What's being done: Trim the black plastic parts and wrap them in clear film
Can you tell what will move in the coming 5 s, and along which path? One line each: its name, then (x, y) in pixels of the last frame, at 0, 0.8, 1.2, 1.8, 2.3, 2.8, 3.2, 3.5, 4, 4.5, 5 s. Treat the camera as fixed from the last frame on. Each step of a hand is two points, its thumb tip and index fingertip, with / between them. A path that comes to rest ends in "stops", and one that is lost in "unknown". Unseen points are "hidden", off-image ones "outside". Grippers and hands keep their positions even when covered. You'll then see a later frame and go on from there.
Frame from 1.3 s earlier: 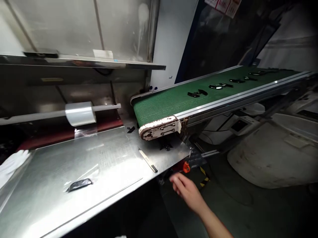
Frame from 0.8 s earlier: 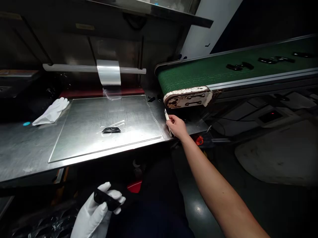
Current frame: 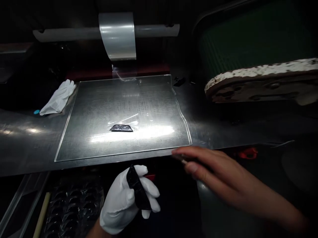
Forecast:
craft knife: (186, 161) (143, 183) (148, 187) (146, 185) (149, 184) (145, 184) (146, 186) (149, 192) (179, 150) (155, 167) (155, 165)
black plastic part: (138, 189) (130, 192) (135, 195) (133, 196) (134, 192) (130, 193) (132, 193) (133, 192) (131, 185) (145, 190) (145, 187)
left hand: (134, 188)/(145, 168) (124, 192)/(141, 173) (131, 195)/(148, 180) (124, 196)/(143, 178) (129, 189)/(146, 171) (124, 188)/(141, 174) (124, 191)/(141, 173) (128, 189)/(144, 173) (126, 183)/(137, 163) (146, 189)/(155, 173) (152, 183)/(156, 174)
right hand: (189, 162)/(175, 148) (151, 183)/(139, 181) (156, 188)/(142, 184) (156, 185)/(141, 180) (156, 183)/(142, 178) (154, 183)/(140, 178) (156, 186)/(140, 180) (158, 191)/(141, 185) (179, 154)/(168, 147) (165, 171)/(150, 160) (162, 169)/(151, 160)

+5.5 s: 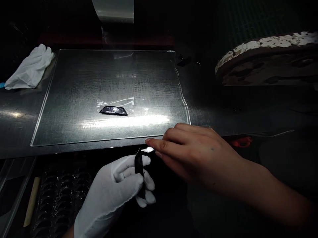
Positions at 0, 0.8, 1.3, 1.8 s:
craft knife: (151, 150) (146, 158) (144, 157) (146, 159)
black plastic part: (140, 173) (112, 154) (114, 153) (116, 152)
left hand: (152, 171)/(154, 164) (108, 151)/(118, 145) (120, 155)/(124, 143) (118, 150)/(124, 143)
right hand: (160, 156)/(149, 144) (151, 162)/(151, 165) (148, 159)/(140, 154) (156, 160)/(146, 159)

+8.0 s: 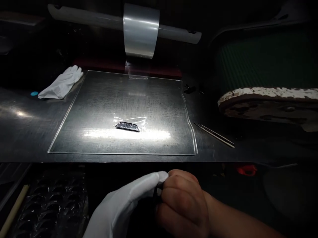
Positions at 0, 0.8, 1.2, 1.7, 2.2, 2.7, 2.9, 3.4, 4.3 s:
craft knife: (216, 136) (216, 136) (216, 136) (206, 129) (207, 122) (125, 119) (124, 119) (171, 125) (211, 123)
black plastic part: (159, 192) (135, 114) (129, 119) stops
black plastic part: (127, 126) (127, 126) (127, 126) (127, 126) (127, 126) (127, 126) (127, 126) (127, 126) (122, 136)
clear film strip: (137, 70) (136, 91) (135, 92) stops
left hand: (165, 206)/(155, 173) (129, 148)/(133, 132) (126, 142)/(129, 133) (124, 147)/(127, 133) (111, 119)/(115, 111) (116, 118)/(119, 115) (116, 118)/(120, 115) (118, 121)/(119, 117) (114, 133)/(123, 139)
right hand: (158, 208)/(157, 218) (142, 114)/(144, 117) (135, 115)/(138, 119) (196, 120)/(194, 120) (207, 121)/(203, 117) (136, 121)/(125, 116) (134, 121)/(124, 116) (186, 125)/(171, 122) (147, 125)/(139, 122)

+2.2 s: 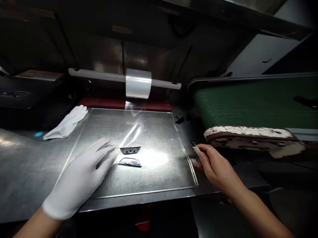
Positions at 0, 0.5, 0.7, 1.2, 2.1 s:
craft knife: (197, 151) (126, 154) (125, 154) (168, 155) (201, 153)
black plastic part: (130, 162) (130, 162) (130, 162) (130, 162) (125, 174)
left hand: (117, 159)/(119, 149) (119, 155)/(121, 151) (119, 155)/(121, 150) (120, 158)/(121, 153) (118, 172)/(126, 177)
right hand: (197, 152)/(193, 147) (137, 156)/(126, 151) (135, 155)/(125, 151) (181, 156)/(168, 153) (147, 158)/(139, 155)

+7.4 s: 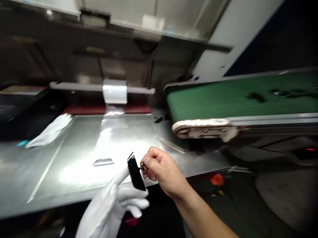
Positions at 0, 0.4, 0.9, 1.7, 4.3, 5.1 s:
craft knife: (172, 145) (172, 145) (172, 145) (172, 145) (165, 140) (112, 222)
black plastic part: (136, 173) (108, 209) (113, 212) (114, 228) hidden (95, 233)
left hand: (111, 189)/(126, 175) (102, 211)/(118, 194) (107, 212)/(121, 195) (104, 225)/(121, 200) unknown
right hand: (146, 160)/(148, 165) (117, 194)/(121, 198) (123, 200)/(123, 201) (131, 221)/(124, 221) (165, 146)/(162, 142) (115, 224)/(99, 219)

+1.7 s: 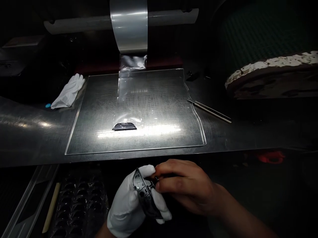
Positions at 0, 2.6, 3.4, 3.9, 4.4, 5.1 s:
craft knife: (211, 111) (202, 103) (142, 182) (147, 194) (151, 196) (146, 188)
black plastic part: (146, 194) hidden (124, 195) (128, 202) (134, 204) (130, 203)
right hand: (165, 190)/(158, 191) (208, 110)/(202, 104) (147, 192)/(128, 183) (158, 198)/(134, 192) (162, 199)/(139, 195) (158, 196)/(138, 185)

